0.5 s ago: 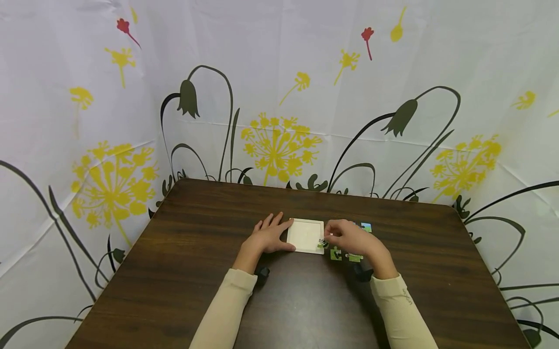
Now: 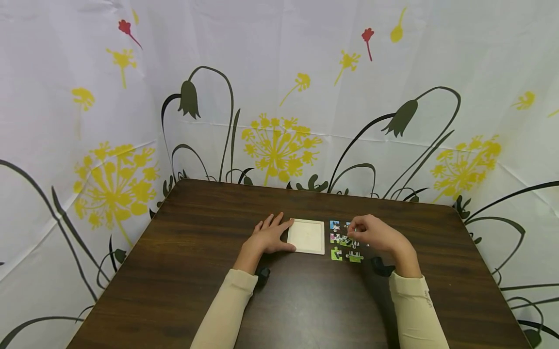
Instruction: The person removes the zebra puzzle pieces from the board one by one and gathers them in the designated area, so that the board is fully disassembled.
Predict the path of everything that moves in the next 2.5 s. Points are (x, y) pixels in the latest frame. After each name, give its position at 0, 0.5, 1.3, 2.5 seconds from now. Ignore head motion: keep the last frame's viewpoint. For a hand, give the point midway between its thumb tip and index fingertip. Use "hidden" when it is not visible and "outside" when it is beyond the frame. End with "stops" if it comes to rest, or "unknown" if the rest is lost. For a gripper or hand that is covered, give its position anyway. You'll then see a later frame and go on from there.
green zebra corner puzzle piece: (352, 243) (376, 253) (372, 257) (373, 256)
right hand: (337, 235) (366, 245) (361, 250) (368, 247)

